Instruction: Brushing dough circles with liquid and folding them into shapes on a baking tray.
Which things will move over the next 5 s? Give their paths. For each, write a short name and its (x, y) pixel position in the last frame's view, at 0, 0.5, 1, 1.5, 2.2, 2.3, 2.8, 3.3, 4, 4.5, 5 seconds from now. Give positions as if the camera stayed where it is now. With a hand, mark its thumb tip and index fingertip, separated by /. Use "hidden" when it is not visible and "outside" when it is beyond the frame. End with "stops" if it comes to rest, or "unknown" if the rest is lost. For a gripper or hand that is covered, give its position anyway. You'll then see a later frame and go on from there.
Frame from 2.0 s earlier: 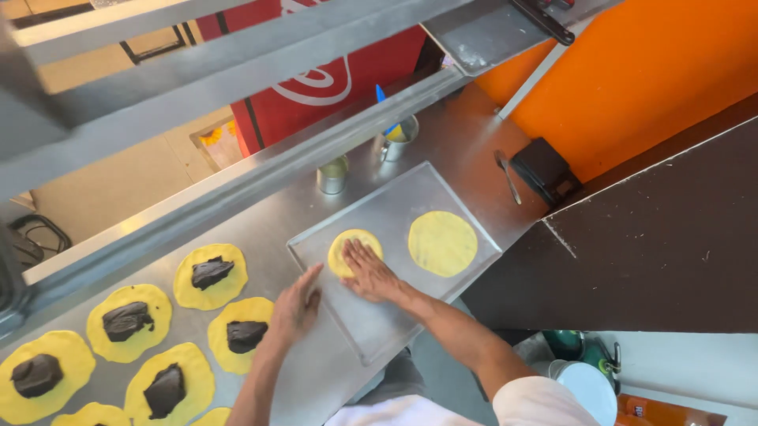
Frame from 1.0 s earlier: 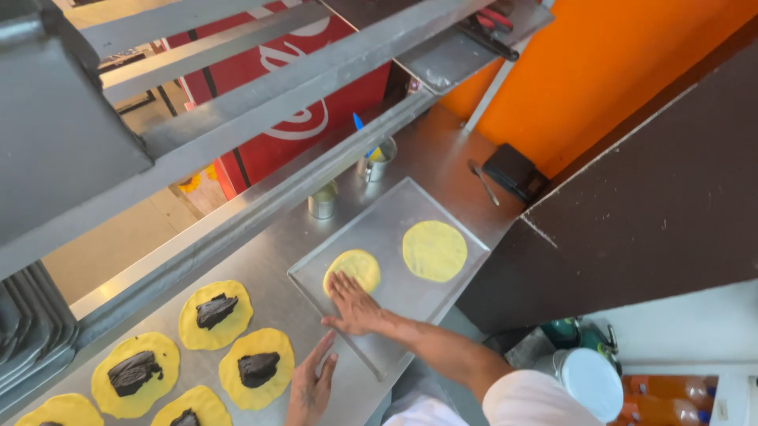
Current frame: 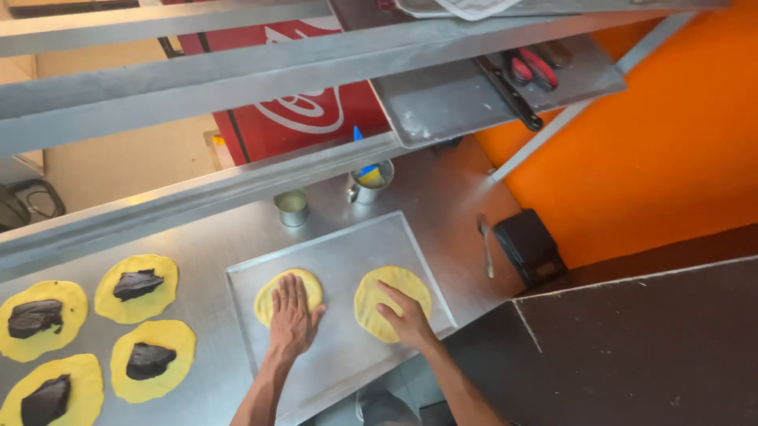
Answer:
plain yellow dough circle: (288, 298) (288, 296) (305, 296) (308, 294) (301, 294) (296, 296) (299, 287) (304, 285) (303, 284) (307, 282) (302, 289)
left hand: (324, 308)/(298, 279) (331, 303)/(308, 275) (351, 302)/(327, 275) (360, 300)/(334, 275) (316, 320)/(295, 286) (311, 328)/(290, 290) (301, 302)/(295, 272) (302, 293)/(295, 264) (313, 303)/(310, 269) (305, 284)/(303, 251) (344, 316)/(345, 280)
right hand: (379, 305)/(378, 285) (400, 301)/(397, 282) (430, 286)/(423, 267) (439, 292)/(434, 274) (323, 333)/(321, 314) (308, 334)/(308, 317) (288, 301)/(302, 272) (288, 292)/(296, 264) (295, 295)/(318, 268) (305, 275)/(303, 250) (383, 353)/(371, 348)

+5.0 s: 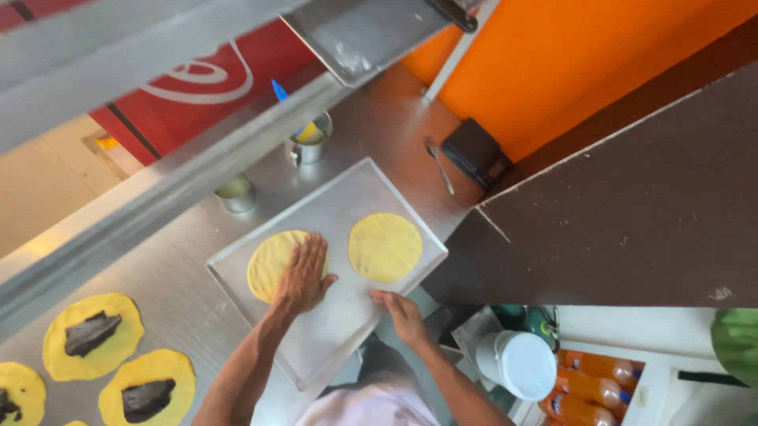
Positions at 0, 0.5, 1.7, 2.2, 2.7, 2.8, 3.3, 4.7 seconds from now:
left hand: (336, 276)/(324, 242) (341, 292)/(322, 251) (313, 333)/(283, 287) (331, 333)/(302, 296) (345, 325)/(318, 291) (348, 324)/(320, 288) (352, 313)/(317, 279) (312, 341)/(284, 290)
right hand: (388, 294)/(374, 294) (392, 285)/(378, 282) (296, 321)/(288, 287) (327, 320)/(319, 291) (333, 320)/(323, 285) (331, 320)/(320, 284) (335, 308)/(318, 278) (298, 330)/(288, 294)

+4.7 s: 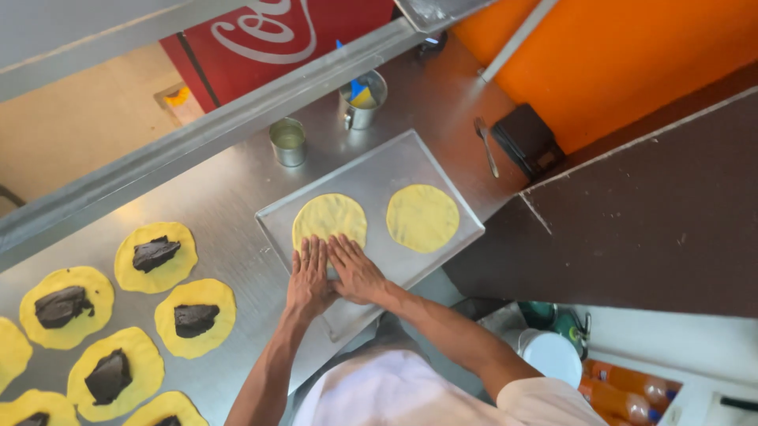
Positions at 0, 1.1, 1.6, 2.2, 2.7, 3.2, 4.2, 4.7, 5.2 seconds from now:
left hand: (342, 298)/(323, 245) (284, 269)/(280, 214) (269, 306)/(240, 253) (278, 318)/(263, 259) (317, 289)/(319, 248) (311, 222)/(303, 204) (329, 236)/(313, 202) (330, 231)/(313, 205) (351, 214)/(347, 190)
right hand: (331, 284)/(328, 248) (282, 265)/(296, 229) (267, 266)/(288, 228) (274, 292)/(287, 251) (315, 307)/(319, 267) (311, 216)/(307, 206) (317, 225)/(317, 197) (357, 193)/(349, 184) (403, 214)/(396, 199)

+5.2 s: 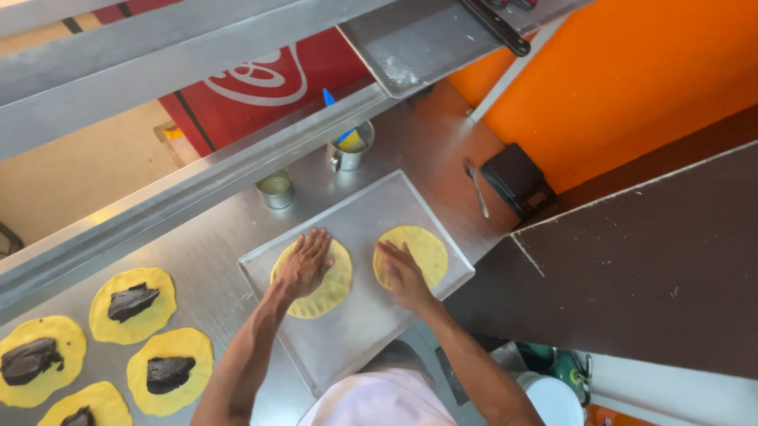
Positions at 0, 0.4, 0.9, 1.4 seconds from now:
left hand: (334, 262)/(330, 237) (340, 264)/(343, 245) (358, 281)/(359, 255) (361, 302)/(355, 270)
right hand: (385, 265)/(378, 248) (427, 297)/(414, 285) (444, 301)/(429, 290) (435, 302)/(419, 294)

